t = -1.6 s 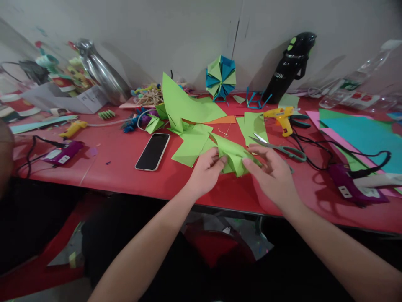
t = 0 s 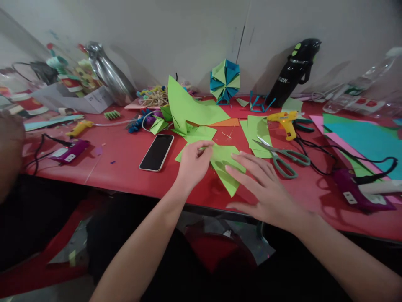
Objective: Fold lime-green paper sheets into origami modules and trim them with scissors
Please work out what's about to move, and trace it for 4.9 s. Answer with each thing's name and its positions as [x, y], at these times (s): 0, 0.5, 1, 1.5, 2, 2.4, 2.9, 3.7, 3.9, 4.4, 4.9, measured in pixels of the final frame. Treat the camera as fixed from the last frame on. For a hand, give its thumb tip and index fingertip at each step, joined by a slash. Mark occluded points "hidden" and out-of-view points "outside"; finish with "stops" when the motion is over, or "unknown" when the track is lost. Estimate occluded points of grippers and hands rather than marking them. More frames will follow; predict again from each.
partly folded lime-green paper sheet: [227, 166] [263, 159] [249, 178] [254, 179] [256, 182] [254, 178] [254, 161] [242, 161] [244, 163] [231, 143] [237, 147]
left hand: [214, 148]/[217, 143] [224, 159]/[232, 154] [238, 173]/[245, 171] [246, 176]/[251, 177] [246, 174]/[253, 180] [245, 164]/[233, 166] [249, 166]/[247, 175] [235, 159]/[231, 162] [237, 160]/[231, 164] [217, 142]/[212, 145] [224, 147]/[215, 152]
right hand: [231, 204]/[227, 168] [274, 155]/[268, 152] [264, 161]/[257, 160] [259, 166]/[256, 162] [252, 172]/[253, 168] [252, 167]/[254, 168] [244, 171]/[246, 174] [247, 187]/[245, 183] [245, 179]/[249, 179] [263, 156]/[259, 143] [257, 155]/[259, 165]

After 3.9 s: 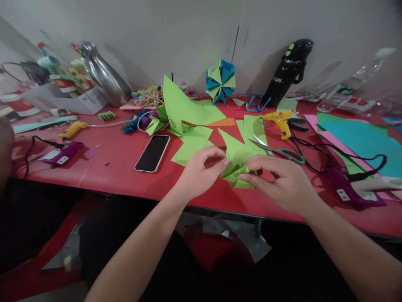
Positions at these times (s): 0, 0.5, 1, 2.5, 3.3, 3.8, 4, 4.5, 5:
partly folded lime-green paper sheet: [239, 163] [226, 143] [231, 147] [233, 153] [242, 162] [241, 162] [241, 161] [242, 164] [241, 165]
left hand: [231, 160]/[226, 163] [211, 142]/[207, 145] [218, 147]/[210, 151] [221, 153]/[217, 156] [234, 168]/[236, 168] [239, 167]/[232, 161] [239, 161]/[234, 156] [238, 166]/[237, 161] [237, 168]/[240, 164]
right hand: [239, 179]/[243, 179] [257, 155]/[254, 142] [251, 154]/[254, 165] [247, 158]/[249, 157] [240, 163]/[244, 164] stops

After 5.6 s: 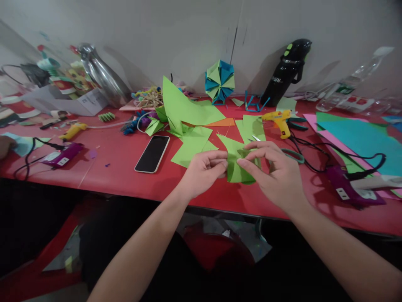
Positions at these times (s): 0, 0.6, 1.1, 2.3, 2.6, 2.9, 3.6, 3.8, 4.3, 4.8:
partly folded lime-green paper sheet: [237, 162] [225, 144] [229, 150] [252, 206] [239, 196] [239, 170] [244, 175] [244, 174] [240, 162] [232, 185]
left hand: [233, 165]/[235, 159] [206, 143]/[204, 137] [211, 146]/[210, 139] [229, 172]/[235, 165] [247, 180]/[241, 181] [229, 155]/[226, 158] [219, 154]/[222, 148] [217, 153]/[222, 151] [221, 154]/[213, 149] [237, 175]/[231, 165]
right hand: [241, 160]/[246, 164] [258, 147]/[254, 140] [247, 153]/[250, 163] [248, 173]/[246, 177] [242, 175]/[244, 166] [250, 156]/[251, 139] [252, 153]/[248, 148] [253, 156]/[248, 152] [254, 153]/[247, 138] [241, 175]/[233, 164]

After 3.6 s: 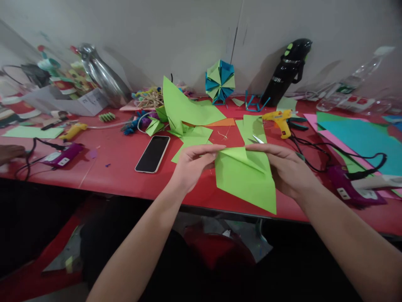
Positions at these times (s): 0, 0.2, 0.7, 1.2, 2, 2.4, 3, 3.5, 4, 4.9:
partly folded lime-green paper sheet: [245, 175] [244, 174] [240, 162] [233, 185] stops
left hand: [220, 154]/[222, 148] [218, 153]/[222, 150] [222, 154]/[213, 149] [238, 175]/[231, 165] [236, 170]/[229, 165] stops
right hand: [253, 153]/[248, 148] [253, 156]/[248, 152] [254, 153]/[247, 138] [242, 174]/[234, 164] [242, 175]/[241, 172] [242, 176]/[241, 174] [243, 175]/[241, 174] [242, 175]/[241, 174] [240, 175]/[238, 171] [242, 166]/[243, 176]

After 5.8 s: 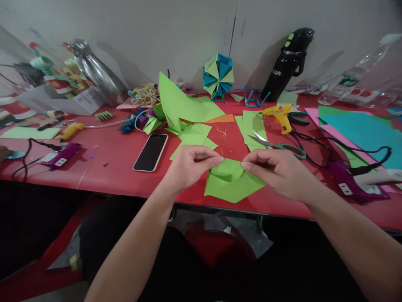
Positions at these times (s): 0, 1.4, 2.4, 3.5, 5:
partly folded lime-green paper sheet: [232, 179] [234, 163] [231, 173] [230, 182] [230, 175]
left hand: [227, 161]/[222, 162] [226, 156]/[221, 155] [226, 162]/[220, 154] [232, 166]/[227, 165] [223, 152]/[220, 146]
right hand: [243, 166]/[245, 174] [249, 153]/[249, 159] [244, 163]/[242, 163] [237, 168]/[236, 174] [240, 166]/[243, 175]

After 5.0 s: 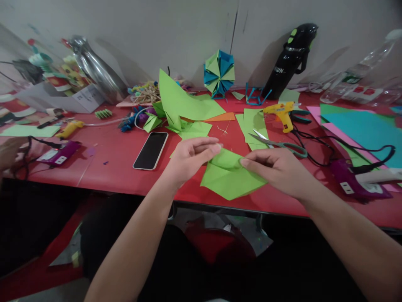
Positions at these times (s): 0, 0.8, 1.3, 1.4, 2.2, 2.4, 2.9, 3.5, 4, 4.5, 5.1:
partly folded lime-green paper sheet: [231, 174] [232, 159] [230, 160] [230, 160] [237, 152] [241, 149] [238, 152] [234, 169] [239, 181] [243, 183] [242, 184]
left hand: [224, 150]/[221, 144] [217, 143]/[214, 156] [214, 140]/[213, 151] [212, 139]/[211, 152] [213, 141]/[216, 143] [206, 138]/[209, 141] [214, 143]/[213, 149] [221, 156]/[213, 150] [221, 170]/[219, 167] [236, 188]/[238, 171] [244, 196]/[240, 171]
right hand: [241, 164]/[244, 173] [247, 151]/[247, 159] [246, 154]/[245, 161] [246, 153]/[244, 161] [253, 146]/[251, 151] [258, 142]/[255, 147] [254, 145]/[252, 150] [240, 157]/[242, 164] [237, 168]/[245, 175] [237, 168]/[246, 174] [240, 167]/[248, 174]

